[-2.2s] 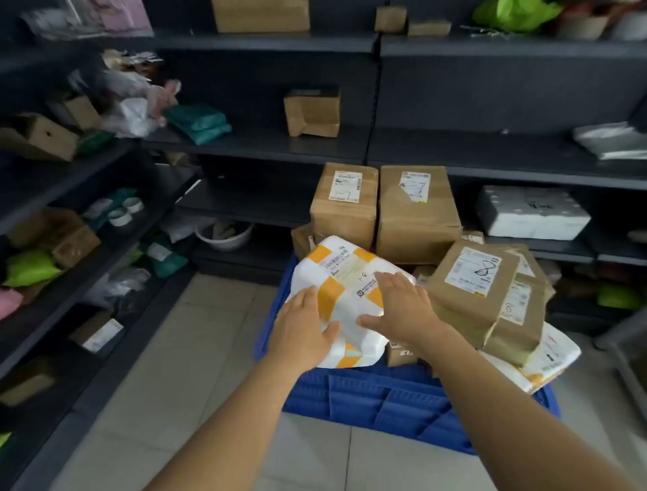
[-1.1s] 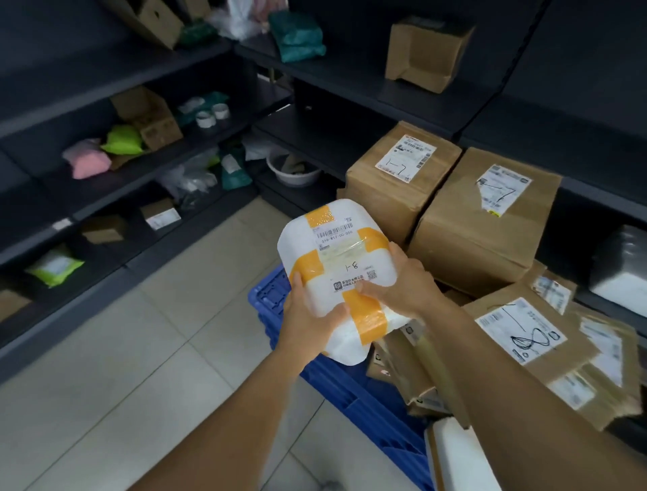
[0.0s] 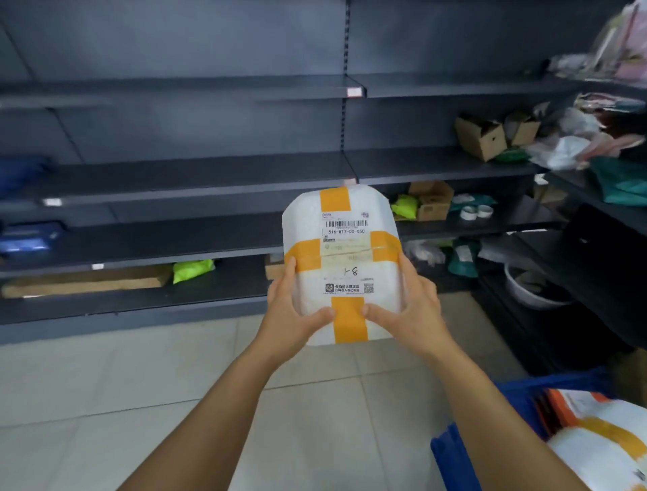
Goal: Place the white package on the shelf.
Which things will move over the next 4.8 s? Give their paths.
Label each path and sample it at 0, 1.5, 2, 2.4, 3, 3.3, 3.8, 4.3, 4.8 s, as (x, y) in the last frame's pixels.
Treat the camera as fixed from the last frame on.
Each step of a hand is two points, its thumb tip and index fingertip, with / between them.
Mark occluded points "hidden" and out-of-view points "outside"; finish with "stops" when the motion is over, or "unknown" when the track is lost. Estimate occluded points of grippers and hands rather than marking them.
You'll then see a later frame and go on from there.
white foam package with orange tape: (344, 263) (69, 246) (55, 246) (86, 242) (118, 233) stops
left hand: (335, 307)/(290, 253) (60, 258)/(44, 245) (43, 257)/(43, 243) (78, 251)/(76, 241) (110, 241)/(104, 231) (109, 235)/(104, 225) (92, 248)/(92, 233) (73, 250)/(82, 229) (82, 300)/(104, 268)
right hand: (360, 303)/(400, 248) (74, 254)/(112, 235) (51, 266)/(86, 243) (88, 258)/(110, 241) (121, 245)/(138, 230) (123, 239)/(140, 227) (105, 252)/(118, 232) (86, 257)/(113, 233) (95, 321)/(139, 288)

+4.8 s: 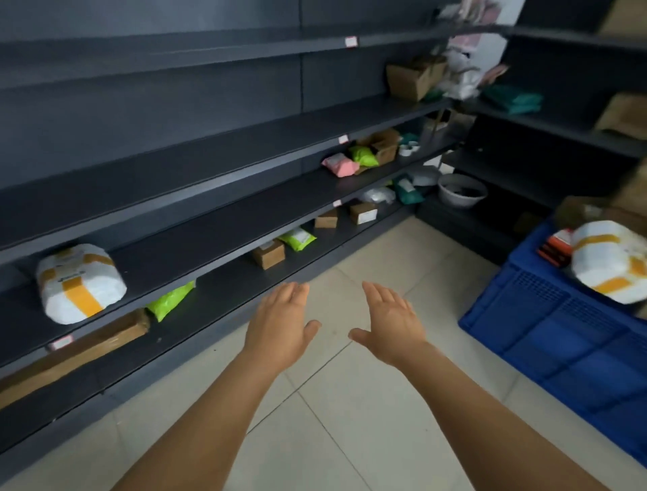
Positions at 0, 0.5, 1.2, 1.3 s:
left hand: (321, 311)/(306, 272) (590, 388)/(568, 325) outside outside
right hand: (347, 324)/(366, 272) (627, 424)/outside outside outside

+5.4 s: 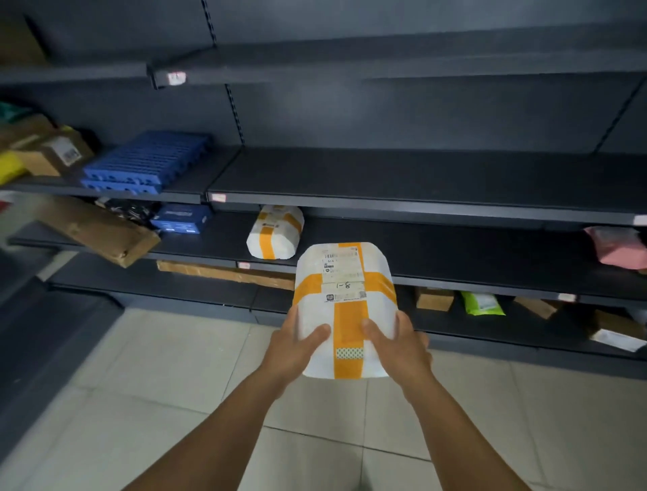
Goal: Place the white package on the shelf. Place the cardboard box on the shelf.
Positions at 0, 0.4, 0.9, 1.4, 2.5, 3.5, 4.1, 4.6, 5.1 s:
white foam package with orange tape: (346, 307) (337, 274) (325, 246) (329, 237) stops
left hand: (330, 322)/(310, 299) (326, 284)/(306, 271) (321, 257)/(310, 246) (322, 242)/(310, 228) (367, 287)/(363, 259) outside unknown
right hand: (367, 315)/(397, 310) (348, 289)/(372, 279) (328, 254)/(348, 253) (333, 242)/(348, 236) (381, 298)/(405, 272) outside unknown

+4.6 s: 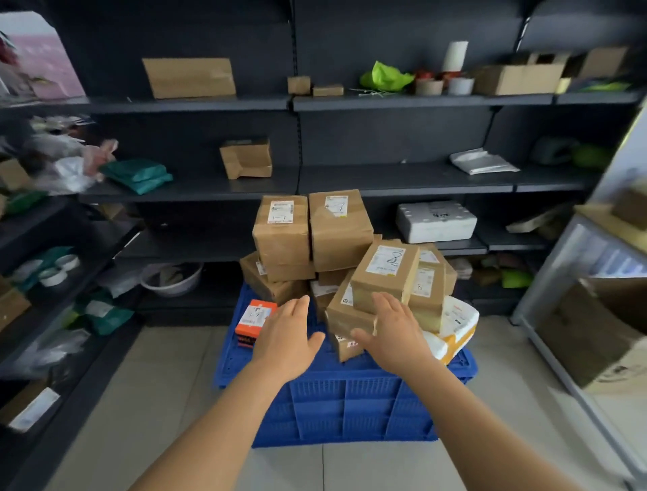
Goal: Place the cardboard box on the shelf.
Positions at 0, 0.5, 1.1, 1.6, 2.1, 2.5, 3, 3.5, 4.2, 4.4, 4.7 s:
large cardboard box with torn label: (340, 228) (340, 228) (340, 228) (342, 222) (344, 219) (349, 195) (316, 149) (173, 167) outside hidden hidden
left hand: (323, 325)/(306, 287) (321, 262)/(310, 238) (328, 230)/(313, 218) (334, 228)/(316, 220) (339, 225)/(317, 217) (340, 208)/(319, 192) (307, 178)/(283, 156) (170, 215)/(121, 188) unknown
right hand: (353, 325)/(372, 288) (351, 264)/(373, 243) (347, 221)/(365, 208) (345, 228)/(367, 213) (351, 225)/(373, 211) (355, 209)/(381, 193) (327, 171)/(354, 147) (198, 200)/(226, 156) outside unknown

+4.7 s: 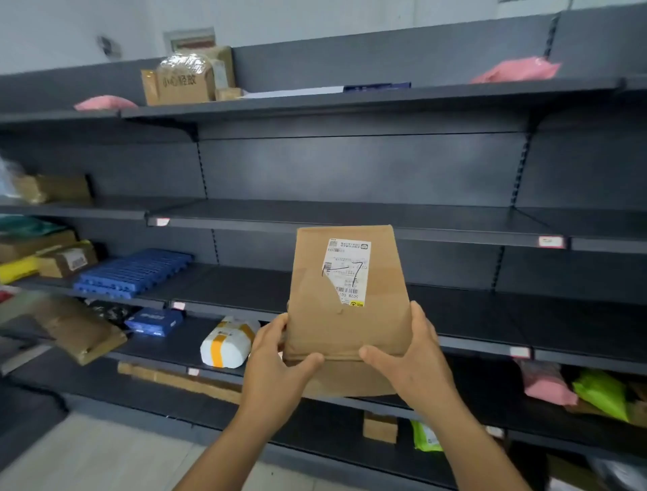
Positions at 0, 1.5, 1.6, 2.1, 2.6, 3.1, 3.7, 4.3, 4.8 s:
large cardboard box with torn label: (347, 306) (227, 277) (227, 276) (222, 270) stops
left hand: (318, 352)/(286, 309) (201, 271)/(193, 262) (202, 267)/(193, 258) (209, 276)/(205, 260) (261, 309)/(266, 287) (363, 415)/(383, 375) outside unknown
right hand: (360, 344)/(416, 294) (218, 275)/(241, 266) (217, 274)/(240, 264) (215, 281)/(238, 266) (265, 317)/(291, 297) (376, 436)/(425, 410) outside unknown

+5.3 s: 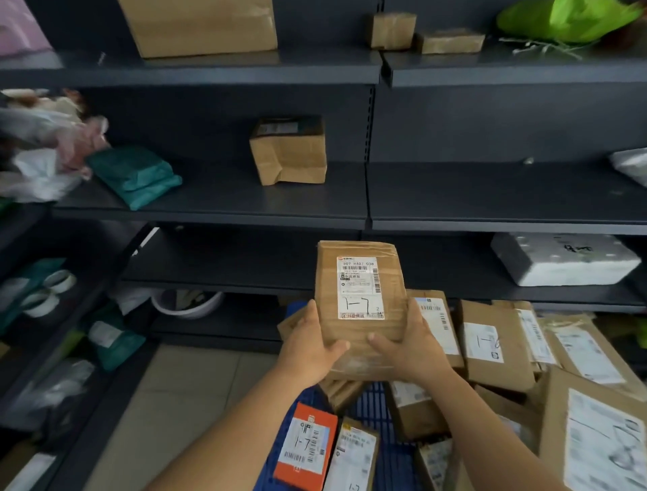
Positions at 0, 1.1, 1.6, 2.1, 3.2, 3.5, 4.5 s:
smaller taped cardboard box marked 1-7: (361, 304) outside hidden hidden hidden hidden hidden
left hand: (349, 342)/(321, 302) outside unknown
right hand: (369, 337)/(410, 296) outside unknown

